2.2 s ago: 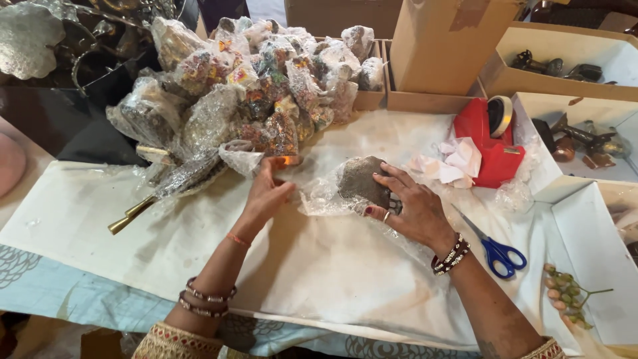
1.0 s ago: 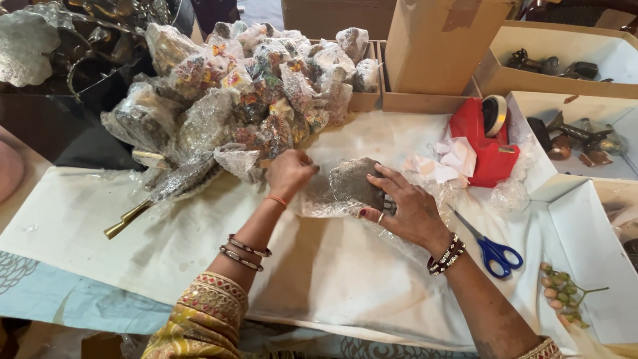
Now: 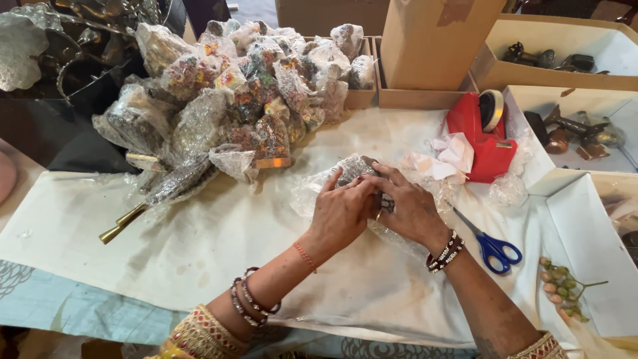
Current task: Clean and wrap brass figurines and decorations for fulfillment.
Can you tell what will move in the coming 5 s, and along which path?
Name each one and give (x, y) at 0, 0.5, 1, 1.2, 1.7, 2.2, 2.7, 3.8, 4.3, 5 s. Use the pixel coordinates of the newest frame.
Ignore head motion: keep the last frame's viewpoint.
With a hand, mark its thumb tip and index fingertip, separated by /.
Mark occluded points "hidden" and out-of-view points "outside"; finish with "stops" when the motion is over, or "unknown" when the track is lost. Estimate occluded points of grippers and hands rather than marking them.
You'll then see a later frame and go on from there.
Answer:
brass pedestal figurine with scalloped plate: (361, 176) (356, 184) (365, 192) (363, 192) (365, 189) (371, 191) (372, 192) (373, 191) (375, 193) (384, 196)
clear bubble wrap sheet: (327, 182) (333, 187) (360, 192) (357, 186) (356, 182) (408, 216) (409, 217) (390, 220) (400, 222) (391, 208)
left hand: (369, 199)/(370, 192) (303, 208)/(298, 200) (356, 179)/(360, 182) (358, 182)/(350, 164) (360, 181)/(337, 152) (363, 180)/(345, 160) (363, 181)/(349, 166) (364, 187)/(366, 179) (365, 190)/(368, 181) (379, 197)/(381, 186)
right hand: (372, 212)/(365, 172) (360, 213)/(366, 178) (359, 217)/(367, 179) (359, 217)/(364, 177) (358, 214)/(371, 169) (444, 163)/(450, 169) (440, 190)/(451, 191) (385, 189)/(384, 185) (411, 173)/(422, 159) (407, 170)/(414, 175)

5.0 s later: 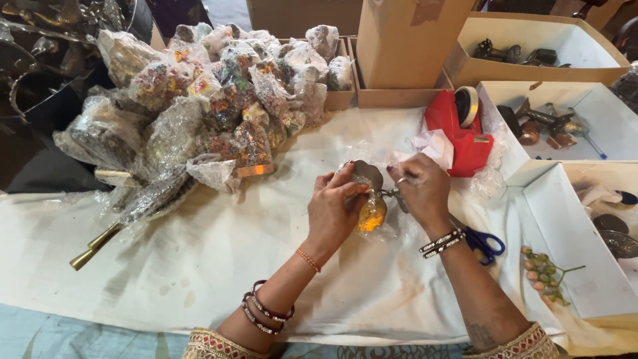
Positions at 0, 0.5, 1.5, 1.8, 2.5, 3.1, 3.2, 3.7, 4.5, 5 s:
brass pedestal figurine with scalloped plate: (370, 195) (369, 199) (372, 185) (370, 189) (369, 182) (370, 186) (366, 187) (371, 186) (373, 181) (369, 177)
clear bubble wrap sheet: (377, 207) (371, 199) (382, 187) (379, 186) (375, 184) (376, 188) (375, 188) (377, 190) (378, 187) (367, 181)
left hand: (365, 197)/(366, 186) (362, 200)/(381, 165) (358, 177)/(363, 171) (363, 184)/(367, 176) (360, 172)/(362, 165) (361, 177)/(364, 169) (361, 182)/(365, 172) (369, 187)/(373, 178) (366, 193)/(363, 172) (351, 199)/(363, 165)
right hand: (391, 169)/(397, 173) (380, 183)/(378, 178) (421, 189)/(436, 202) (398, 197)/(395, 209) (430, 210)/(401, 200) (394, 190)/(392, 183) (391, 190)/(389, 182) (395, 183)/(393, 179) (393, 180)/(389, 173) (380, 199)/(384, 173)

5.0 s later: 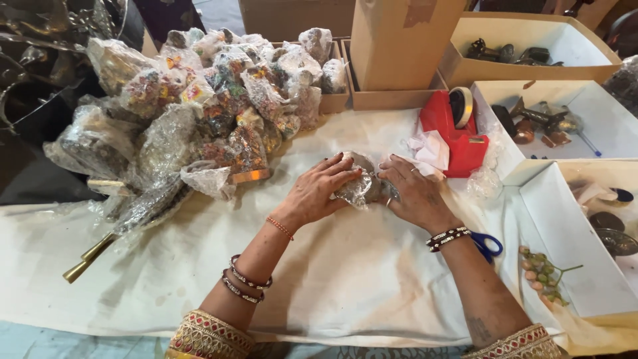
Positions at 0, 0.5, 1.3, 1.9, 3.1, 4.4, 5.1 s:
brass pedestal figurine with scalloped plate: (366, 182) (356, 192) (357, 189) (360, 165) (361, 128) (354, 130) (351, 125)
clear bubble wrap sheet: (364, 185) (356, 190) (357, 187) (360, 165) (361, 128) (354, 130) (351, 125)
left hand: (348, 204)/(359, 170) (354, 185)/(352, 175) (355, 176)/(351, 173) (329, 153)/(339, 159) (329, 118)/(327, 119) (325, 122)/(325, 137) (351, 145)/(335, 146)
right hand: (377, 203)/(381, 177) (382, 186)/(383, 182) (381, 194)/(385, 184) (378, 170)/(379, 177) (390, 105)/(380, 115) (371, 127)/(381, 107) (369, 125)/(384, 103)

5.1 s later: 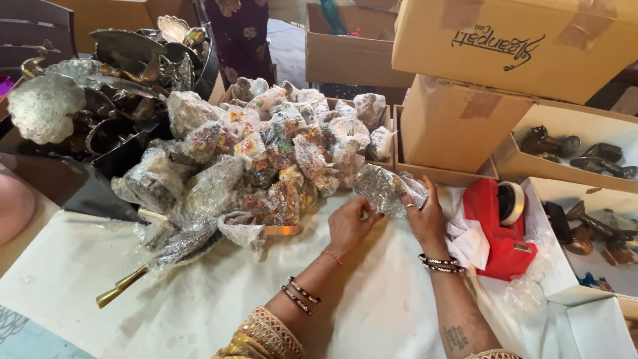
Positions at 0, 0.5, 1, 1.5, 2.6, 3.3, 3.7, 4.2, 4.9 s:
brass peacock figurine with fan tail: (46, 108) (46, 108) (46, 108) (46, 108) (46, 108) (53, 98) (65, 97) outside (328, 261)
left hand: (382, 214)/(365, 211) (378, 212)/(361, 212) (377, 210)/(359, 213) (366, 209)/(357, 210) (274, 212)/(277, 194) (70, 103)/(7, 110) (34, 89)/(44, 99) outside (326, 204)/(335, 215)
right hand: (405, 196)/(425, 176) (407, 196)/(427, 176) (396, 202)/(429, 178) (368, 214)/(376, 217) (364, 215)/(375, 221) (361, 216)/(373, 221) (363, 218)/(375, 223) (365, 218)/(378, 223) (376, 233)/(379, 224)

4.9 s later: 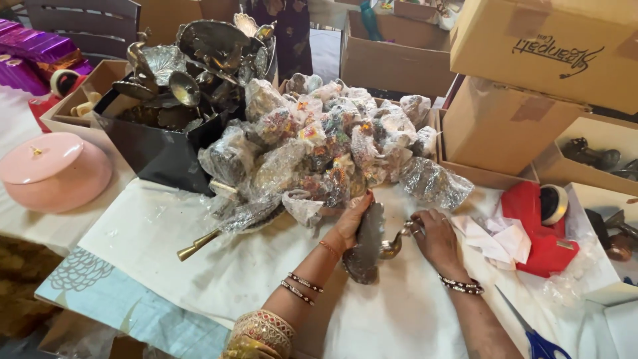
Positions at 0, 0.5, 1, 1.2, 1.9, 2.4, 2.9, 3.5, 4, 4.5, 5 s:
brass peacock figurine with fan tail: (371, 243) (360, 253) (385, 232) (405, 218) (403, 221) (401, 238) (402, 253) (407, 249) stops
pale pink wiping cloth: (495, 239) (495, 239) (495, 239) (495, 239) (492, 240) (445, 264) (445, 248) (426, 248) (423, 255) stops
left hand: (369, 193)/(376, 204) (369, 200)/(368, 221) (351, 195)/(373, 200) (381, 221)/(392, 208) (390, 219)/(394, 215) (389, 222)/(389, 236) (386, 235)/(389, 240) (393, 266)/(389, 229) (383, 243)/(387, 233) (383, 235)/(386, 227) (395, 245)/(379, 217)
right hand: (412, 226)/(416, 218) (388, 246)/(386, 235) (401, 235)/(403, 239) (420, 223)/(425, 230) (487, 244)/(492, 232) (440, 261)/(444, 248) (445, 247)/(452, 237) (430, 272)/(417, 254) (429, 268)/(417, 258) (424, 274)/(413, 263) (423, 277)/(413, 267)

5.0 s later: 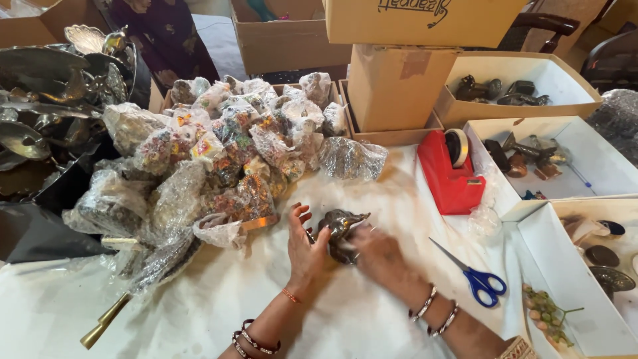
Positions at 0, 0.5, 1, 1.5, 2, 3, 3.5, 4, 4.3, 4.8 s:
brass peacock figurine with fan tail: (339, 234) (350, 233) (356, 254) (365, 249) (365, 244) (319, 253) (333, 261) (336, 262) (333, 241) (341, 260)
pale pink wiping cloth: (359, 231) (381, 204) (352, 225) (389, 212) (388, 203) (338, 238) (341, 229) (371, 227) (373, 233) (347, 251)
left hand: (327, 230)/(305, 206) (338, 243)/(317, 206) (348, 258)/(342, 217) (343, 260)/(346, 224) (346, 245)/(331, 220) (296, 226)/(309, 204) (309, 235)/(326, 213) (309, 236)/(327, 215) (303, 226)/(311, 203) (316, 234)/(328, 212)
right hand: (365, 249)/(354, 242) (394, 213)/(390, 205) (361, 227)/(364, 230) (387, 204)/(387, 213) (408, 197)/(410, 196) (342, 267)/(336, 260) (352, 255)/(349, 250) (373, 235)/(363, 212) (384, 250)/(364, 223) (357, 246)/(344, 223)

